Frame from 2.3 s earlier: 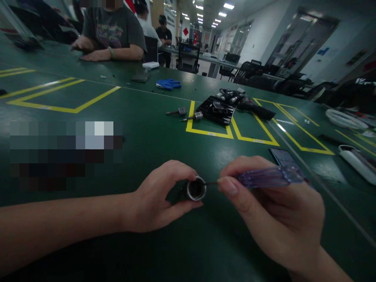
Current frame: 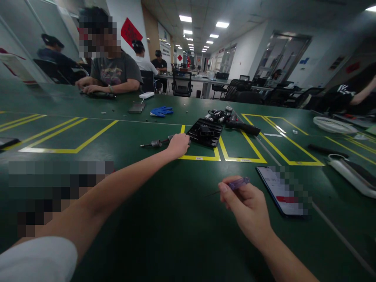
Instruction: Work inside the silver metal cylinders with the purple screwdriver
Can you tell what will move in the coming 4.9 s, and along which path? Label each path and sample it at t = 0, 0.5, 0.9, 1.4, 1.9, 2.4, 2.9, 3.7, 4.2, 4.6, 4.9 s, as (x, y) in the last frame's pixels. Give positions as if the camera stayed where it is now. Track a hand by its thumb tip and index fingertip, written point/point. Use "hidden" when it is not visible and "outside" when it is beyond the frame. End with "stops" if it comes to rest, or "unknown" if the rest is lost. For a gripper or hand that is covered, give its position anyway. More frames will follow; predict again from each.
purple-handled screwdriver: (233, 186) (233, 188) (219, 201) (213, 206) (220, 192) (222, 194) (232, 194) (234, 190) (238, 193) (237, 193) (233, 193)
silver metal cylinder with shaft: hidden (186, 190) (188, 196) (189, 196) (188, 194) (191, 198) (193, 207) (195, 214) (195, 216) (196, 217) (196, 213)
left hand: (193, 144)/(192, 139) (188, 193)/(191, 181) (186, 193)/(189, 182) (185, 195)/(190, 182) (186, 193)/(189, 180) (188, 199)/(192, 183) (191, 207)/(197, 191) (195, 213)/(203, 197) (195, 216)/(203, 199) (196, 219)/(204, 200) (197, 213)/(205, 195)
right hand: (220, 186)/(219, 191) (227, 188)/(223, 187) (210, 203)/(204, 201) (205, 206)/(199, 201) (212, 192)/(208, 192) (211, 196)/(209, 193) (218, 194)/(219, 195) (220, 193)/(219, 192) (222, 195)/(220, 194) (220, 195)/(220, 195) (218, 198)/(216, 197)

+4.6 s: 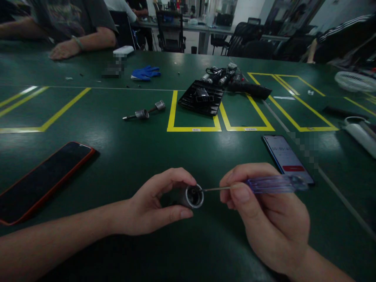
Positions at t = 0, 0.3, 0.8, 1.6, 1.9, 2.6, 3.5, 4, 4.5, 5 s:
purple-handled screwdriver: (257, 186) (247, 185) (229, 203) hidden hidden hidden hidden hidden hidden hidden
silver metal cylinder with shaft: (192, 196) (192, 192) (162, 202) (71, 204) (83, 199) (84, 197) (72, 191) (56, 196) (46, 198) (58, 193)
left hand: (186, 214)/(197, 191) (187, 208)/(199, 181) (183, 215)/(176, 204) (85, 226)/(101, 198) (101, 212)/(103, 197) (102, 211)/(102, 198) (70, 204)/(87, 195) (39, 173)/(92, 195) (15, 172)/(89, 195) (28, 170)/(96, 191)
right hand: (225, 188)/(224, 189) (220, 192)/(217, 191) (195, 209)/(186, 208) unknown

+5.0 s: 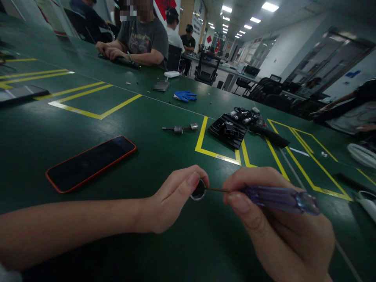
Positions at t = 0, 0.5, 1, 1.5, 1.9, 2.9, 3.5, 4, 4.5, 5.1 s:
purple-handled screwdriver: (261, 197) (265, 202) (253, 201) (250, 196) (269, 197) (276, 195) (255, 185) (258, 188) (268, 193) (265, 195)
silver metal cylinder with shaft: (197, 189) (198, 188) (199, 187) (199, 187) (199, 188) (201, 189) (204, 194) (205, 191) stops
left hand: (199, 173)/(207, 194) (198, 171)/(208, 191) (199, 170)/(209, 189) (199, 171)/(208, 192) (197, 167)/(209, 191) (200, 165)/(212, 191) (208, 177)/(214, 196) (206, 185)/(215, 194) (202, 177)/(209, 193) (205, 172)/(210, 197)
right hand: (227, 196)/(226, 198) (227, 204)/(225, 201) (221, 206)/(222, 205) (223, 204)/(224, 205) (232, 203)/(233, 205) (236, 200)/(235, 197) (226, 195)/(227, 195) (227, 199)/(228, 198) (227, 202)/(232, 204) (226, 204)/(229, 203)

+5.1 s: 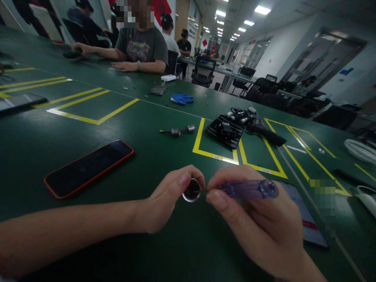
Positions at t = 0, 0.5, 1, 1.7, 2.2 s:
left hand: (192, 172)/(199, 196) (188, 174)/(199, 194) (191, 173)/(202, 195) (194, 175)/(200, 196) (190, 188)/(200, 186)

